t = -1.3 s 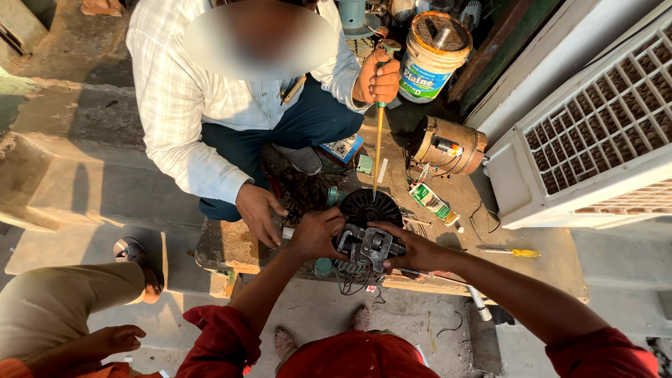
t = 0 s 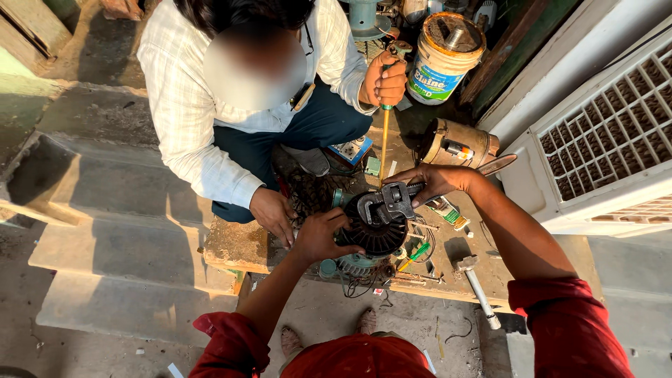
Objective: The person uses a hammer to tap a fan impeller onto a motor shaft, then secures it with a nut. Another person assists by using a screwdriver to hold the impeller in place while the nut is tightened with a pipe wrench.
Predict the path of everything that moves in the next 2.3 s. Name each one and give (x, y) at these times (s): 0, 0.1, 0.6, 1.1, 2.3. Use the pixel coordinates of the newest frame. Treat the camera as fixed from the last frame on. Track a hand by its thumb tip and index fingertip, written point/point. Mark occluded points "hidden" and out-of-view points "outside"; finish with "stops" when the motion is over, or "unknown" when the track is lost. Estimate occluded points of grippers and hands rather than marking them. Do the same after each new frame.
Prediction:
steel pipe wrench: (416, 190) (412, 185) (409, 188) (417, 196) (423, 214)
left hand: (362, 254)/(345, 231) (364, 242)/(347, 227) (370, 209)/(354, 208) (368, 208)/(352, 203) (363, 255)/(346, 222)
right hand: (415, 210)/(384, 181) (415, 207)/(385, 180) (409, 200)/(384, 178) (412, 211)/(394, 185) (421, 223)/(402, 192)

